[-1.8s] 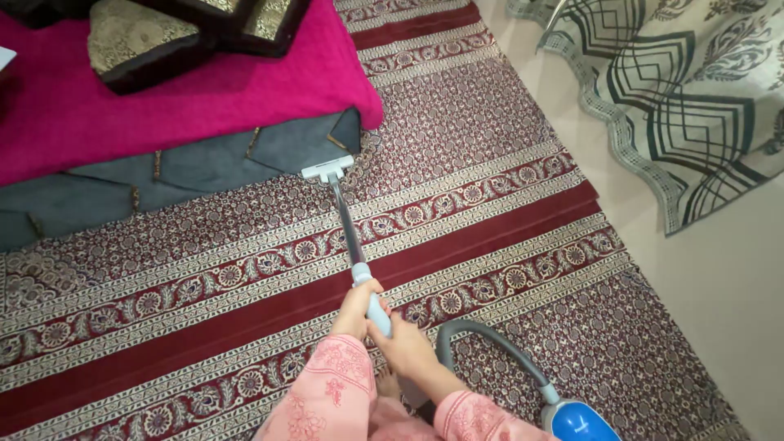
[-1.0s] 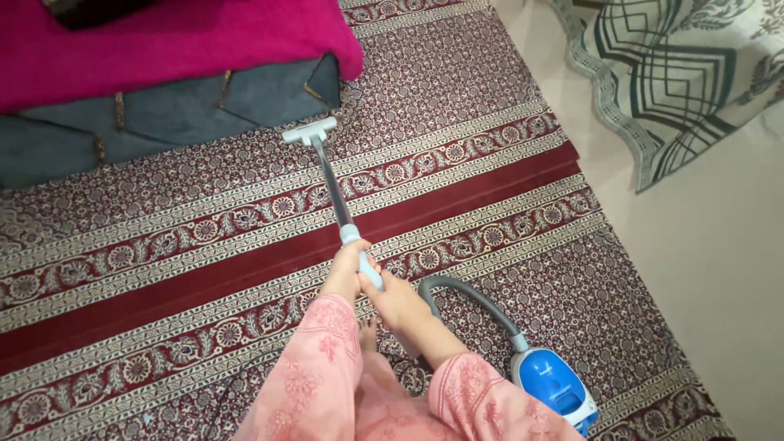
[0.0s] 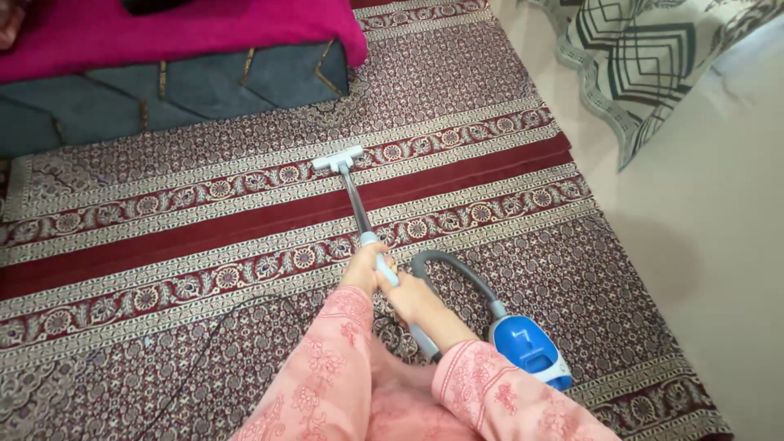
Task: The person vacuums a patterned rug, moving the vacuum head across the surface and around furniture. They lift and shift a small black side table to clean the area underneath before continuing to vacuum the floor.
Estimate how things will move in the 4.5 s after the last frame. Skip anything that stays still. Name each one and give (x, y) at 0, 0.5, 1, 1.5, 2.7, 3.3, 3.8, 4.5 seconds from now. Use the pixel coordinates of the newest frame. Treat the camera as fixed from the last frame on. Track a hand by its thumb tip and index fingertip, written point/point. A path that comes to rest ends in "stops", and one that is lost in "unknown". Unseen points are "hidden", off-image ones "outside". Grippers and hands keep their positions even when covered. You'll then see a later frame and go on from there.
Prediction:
vacuum cleaner wand with white floor head: (363, 223) (356, 252) (357, 274) (376, 305) (388, 303) (317, 153) (317, 144) (334, 171)
left hand: (386, 245)/(383, 246) (378, 274)/(374, 272) (379, 291)/(376, 292) (401, 316)/(397, 315) (427, 309)/(426, 313) (342, 184)/(339, 185) (338, 180)/(336, 184) (357, 204)/(356, 206)
right hand: (377, 275)/(393, 290) (362, 311)/(372, 327) (351, 339)/(367, 364) (387, 382)/(406, 389) (424, 377)/(436, 386) (321, 192)/(334, 216) (309, 169)/(327, 184) (335, 197)/(348, 221)

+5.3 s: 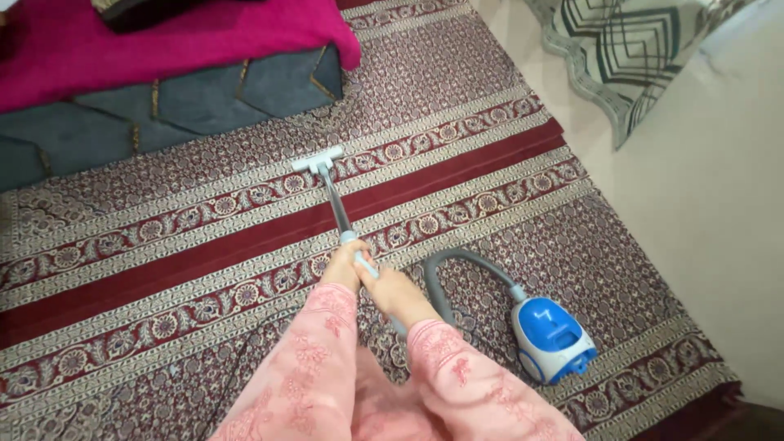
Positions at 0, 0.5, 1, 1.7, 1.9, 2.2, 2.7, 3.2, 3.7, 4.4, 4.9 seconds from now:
vacuum cleaner wand with white floor head: (343, 223) (354, 260) (370, 288) (392, 310) (398, 320) (409, 320) (446, 270) (422, 237) (423, 258) (432, 297) (412, 270)
left hand: (367, 244)/(363, 247) (377, 272)/(370, 272) (397, 291)/(391, 291) (424, 295)/(423, 298) (435, 295)/(435, 299) (460, 296)/(462, 300) (499, 286)/(495, 286) (436, 259)/(440, 268) (422, 278)/(434, 292) (457, 294)/(461, 301) (425, 275)/(426, 280)
right hand: (359, 263)/(381, 284) (372, 312)/(394, 337) (397, 337)/(418, 371) (432, 353)/(452, 382) (446, 361)/(464, 393) (460, 364)/(484, 413) (496, 334)/(497, 359) (428, 285)/(424, 288) (430, 317)/(439, 317) (447, 378)/(472, 383) (420, 344)/(439, 349)

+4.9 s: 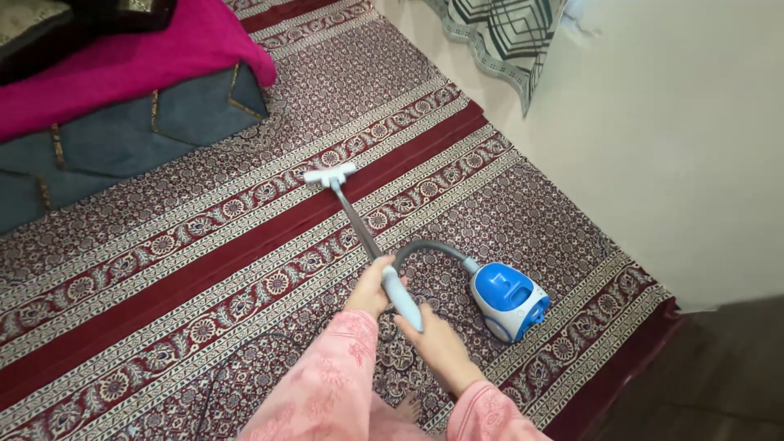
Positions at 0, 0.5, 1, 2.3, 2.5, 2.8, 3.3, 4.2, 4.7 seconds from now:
vacuum cleaner wand with white floor head: (374, 250) (376, 247) (386, 252) (377, 241) (383, 259) (396, 260) (391, 182) (389, 181) (395, 215)
left hand: (388, 255)/(390, 261) (380, 251)/(387, 258) (406, 237)/(406, 242) (349, 266)/(363, 270) (373, 269)/(383, 276) (414, 251)/(413, 263) (405, 191)/(405, 198) (346, 220)/(352, 227) (367, 243)/(374, 250)
right hand: (397, 319)/(418, 321) (402, 312)/(426, 308) (428, 308)/(451, 304) (398, 297)/(422, 300) (413, 317)/(439, 324) (432, 333)/(464, 334) (404, 240)/(425, 252) (390, 225)/(390, 249) (404, 272)/(421, 293)

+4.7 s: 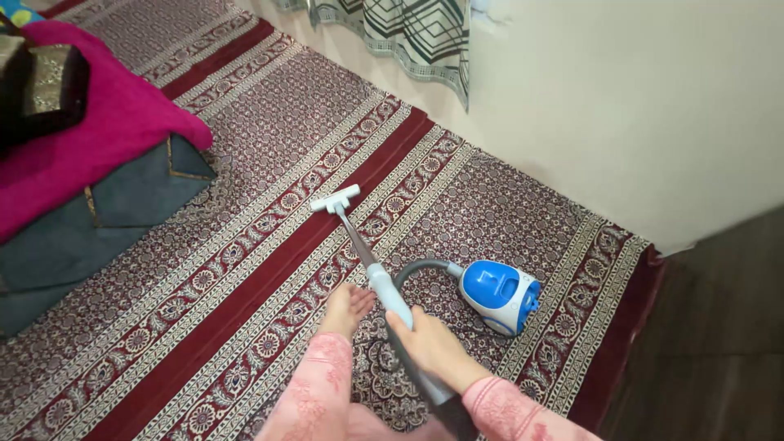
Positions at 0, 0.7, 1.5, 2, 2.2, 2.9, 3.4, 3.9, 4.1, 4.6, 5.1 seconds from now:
vacuum cleaner wand with white floor head: (369, 260) (383, 316) (260, 287) (229, 278) (214, 267) (215, 262) (228, 275) (235, 279) (249, 288) (280, 327) (302, 362)
left hand: (351, 283)/(359, 287) (397, 304)/(396, 310) (270, 284)/(282, 290) (276, 297)/(276, 299) (258, 284)/(260, 287) (259, 280)/(261, 283) (273, 287)/(274, 289) (277, 285)/(277, 286) (292, 292)/(291, 293) (317, 321)/(318, 322) (339, 371)/(347, 371)
right hand: (392, 315)/(413, 327) (432, 428)/(456, 391) (329, 355)/(343, 332) (268, 329)/(274, 301) (250, 313)/(259, 293) (254, 322)/(273, 301) (267, 327)/(289, 316) (278, 328)/(299, 316) (293, 339)/(314, 325) (342, 382)/(357, 365) (360, 425)/(378, 406)

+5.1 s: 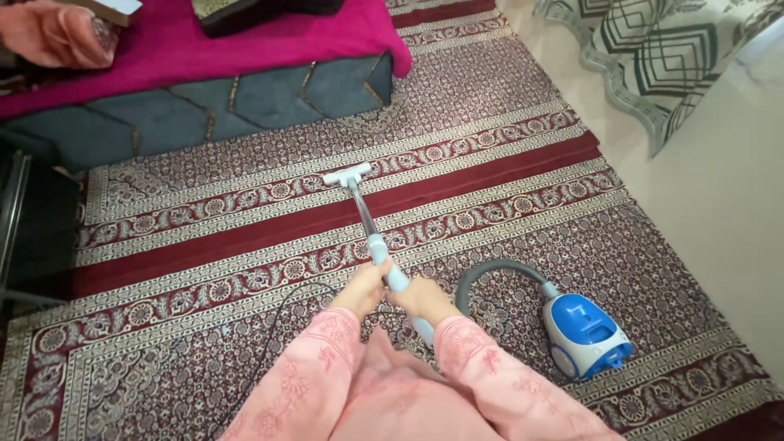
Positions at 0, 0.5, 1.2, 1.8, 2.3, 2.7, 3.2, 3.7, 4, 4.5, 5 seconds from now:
vacuum cleaner wand with white floor head: (370, 228) (373, 248) (371, 271) (367, 259) (369, 270) (380, 280) (394, 275) (365, 253) (388, 268) (411, 261) (360, 235)
left hand: (390, 259)/(395, 265) (399, 269)/(402, 268) (400, 275)/(399, 277) (396, 258)/(395, 260) (404, 267)/(402, 270) (419, 276)/(418, 280) (447, 275)/(445, 282) (397, 269)/(397, 273) (425, 264)/(425, 274) (457, 267)/(459, 274) (396, 238)/(398, 243)
right hand: (386, 297)/(406, 300) (400, 317)/(419, 316) (400, 337)/(420, 340) (399, 326)/(420, 321) (413, 337)/(428, 330) (426, 350)/(447, 350) (449, 352)/(470, 343) (390, 331)/(393, 316) (448, 342)/(458, 326) (491, 340)/(503, 319) (423, 284)/(425, 272)

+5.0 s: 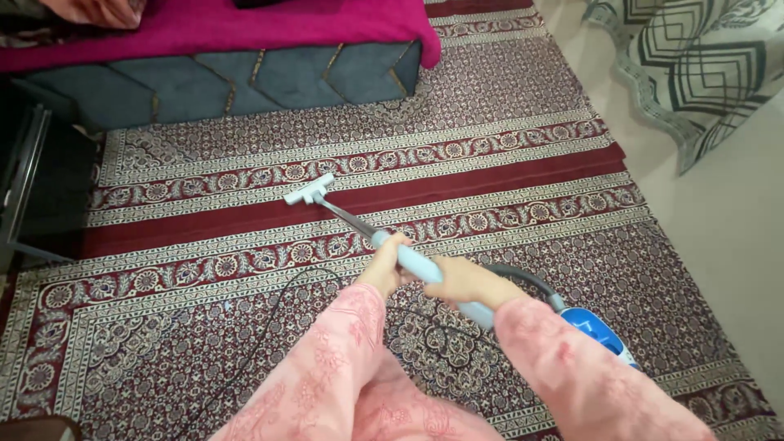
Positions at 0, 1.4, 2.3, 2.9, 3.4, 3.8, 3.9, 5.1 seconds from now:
vacuum cleaner wand with white floor head: (370, 233) (395, 211) (459, 248) (362, 115) (359, 121) (365, 135) (369, 137) (375, 155)
left hand: (407, 239)/(408, 245) (420, 223)/(426, 233) (512, 255)/(514, 273) (394, 141)/(391, 147) (380, 152)/(377, 155) (383, 168)/(382, 172) (386, 172)/(384, 173) (401, 190)/(397, 190)
right hand: (429, 291)/(432, 278) (427, 277)/(430, 266) (542, 341)/(547, 326) (372, 160)/(387, 157) (362, 166)/(378, 162) (363, 184)/(367, 189) (367, 181)/(373, 188) (391, 207)/(392, 215)

